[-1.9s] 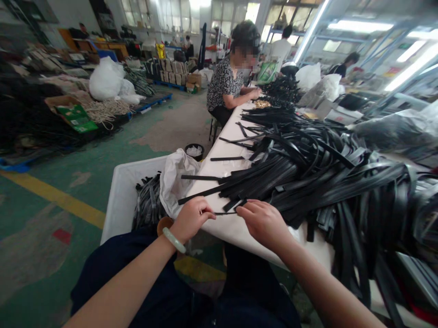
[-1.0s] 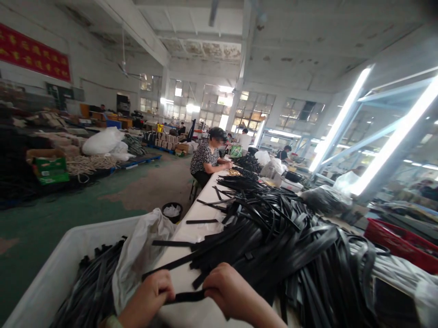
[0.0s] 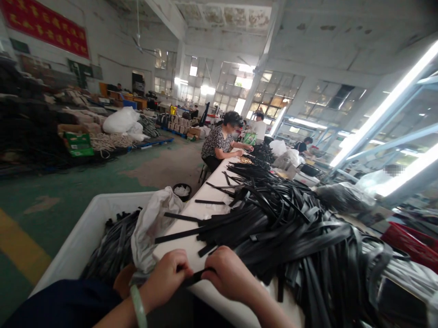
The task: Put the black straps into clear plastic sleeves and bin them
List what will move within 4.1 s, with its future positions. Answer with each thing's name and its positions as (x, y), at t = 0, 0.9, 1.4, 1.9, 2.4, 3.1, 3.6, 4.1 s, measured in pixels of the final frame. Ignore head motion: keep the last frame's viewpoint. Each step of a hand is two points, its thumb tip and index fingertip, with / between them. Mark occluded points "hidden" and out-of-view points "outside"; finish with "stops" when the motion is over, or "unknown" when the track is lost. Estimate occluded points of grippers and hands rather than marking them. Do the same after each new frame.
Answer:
black strap: (196, 276) (197, 274) (191, 286) (214, 281) outside outside (169, 323) outside
clear plastic sleeve: (139, 278) hidden hidden (210, 281) outside outside (168, 322) outside
left hand: (188, 272)/(184, 281) (194, 270)/(187, 279) (202, 256)/(203, 273) (173, 276)/(174, 284) (155, 287)/(149, 291) (158, 286)/(155, 289) (152, 282)/(152, 270) (120, 289)/(110, 273)
right hand: (204, 281)/(210, 280) (203, 269)/(210, 277) (205, 251)/(192, 252) unknown

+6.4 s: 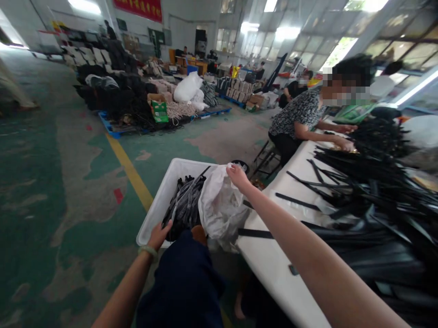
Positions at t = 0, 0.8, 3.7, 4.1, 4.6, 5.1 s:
left hand: (176, 218)/(173, 223) (288, 251)/(291, 249) outside outside outside/(344, 322) outside
right hand: (227, 168)/(228, 166) (337, 259)/(332, 240) (218, 256)/(219, 234) outside outside outside

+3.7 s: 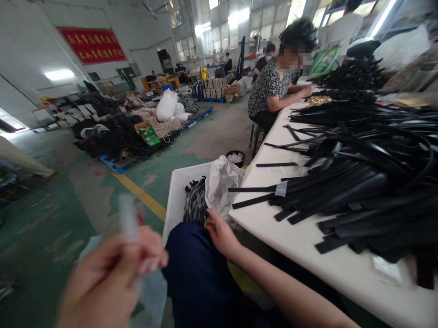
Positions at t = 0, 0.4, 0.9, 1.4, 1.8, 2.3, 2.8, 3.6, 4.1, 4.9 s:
clear plastic sleeve: (147, 282) (312, 231) (299, 239) (277, 291) (245, 259) (234, 264) (237, 269) (234, 273) (231, 271) (304, 276)
black strap: hidden hidden hidden hidden hidden (308, 204) (274, 217) (275, 214) (273, 220) (397, 186)
left hand: (148, 242)/(160, 250) (297, 237)/(297, 240) (295, 241)/(292, 230) (301, 232)/(295, 240) (267, 214)/(256, 212) (260, 216)/(249, 216) (272, 223)/(262, 224) (258, 213)/(265, 219) (249, 217)/(251, 220) (369, 180)/(346, 197)
right hand: (210, 225)/(208, 210) (301, 230)/(291, 231) (315, 234)/(312, 234) (294, 239)/(290, 242) (298, 223)/(290, 214) (308, 191)/(301, 191) (279, 219)/(280, 224) (283, 219)/(290, 221) (279, 226)/(287, 227) (390, 195)/(396, 196)

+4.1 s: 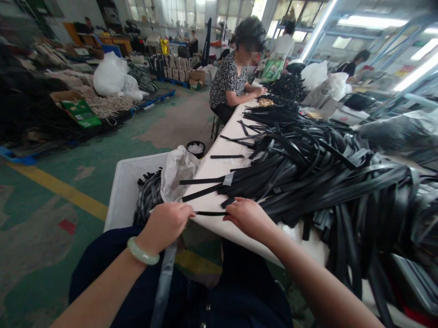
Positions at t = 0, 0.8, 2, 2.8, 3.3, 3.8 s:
clear plastic sleeve: (166, 278) (223, 273) (161, 208) (159, 204) (167, 202) (194, 153)
black strap: (216, 214) (292, 183) (184, 172) (182, 183) (171, 194) (195, 154)
left hand: (193, 214)/(194, 217) (277, 177)/(263, 192) (181, 172)/(181, 180) (181, 182)/(184, 190) (181, 170)/(185, 183) (163, 175)/(168, 176)
right hand: (220, 219)/(227, 218) (288, 190)/(292, 189) (191, 170)/(198, 173) (206, 150)/(197, 155) (176, 175)/(175, 174) (204, 156)/(205, 147)

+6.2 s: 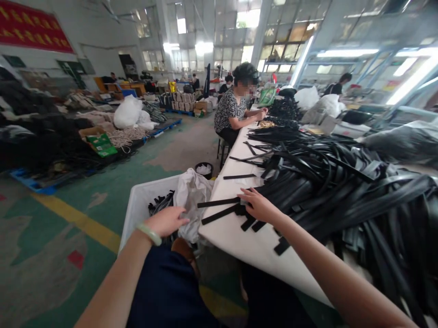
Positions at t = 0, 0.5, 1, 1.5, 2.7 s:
clear plastic sleeve: hidden (255, 208) (225, 200) (172, 249) hidden
left hand: (189, 219)/(187, 217) (247, 219)/(251, 208) (204, 188)/(200, 196) (137, 182)/(132, 187) (226, 217)/(219, 218)
right hand: (247, 203)/(237, 196) (247, 219)/(237, 217) (237, 211)/(238, 195) (239, 211)/(239, 198) (248, 187)/(248, 189)

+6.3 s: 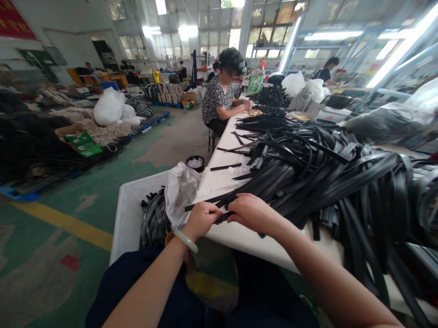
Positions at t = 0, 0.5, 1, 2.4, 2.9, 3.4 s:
clear plastic sleeve: (190, 261) (183, 229) (234, 206) (223, 288) (104, 260) (127, 213)
black strap: (225, 216) (223, 219) (238, 206) (213, 255) (103, 260) (128, 210)
left hand: (220, 212)/(221, 222) (231, 209)/(229, 221) (214, 218)/(207, 222) (215, 269)/(216, 243) outside (119, 250)/(118, 254)
right hand: (231, 216)/(237, 217) (231, 201)/(219, 203) unknown

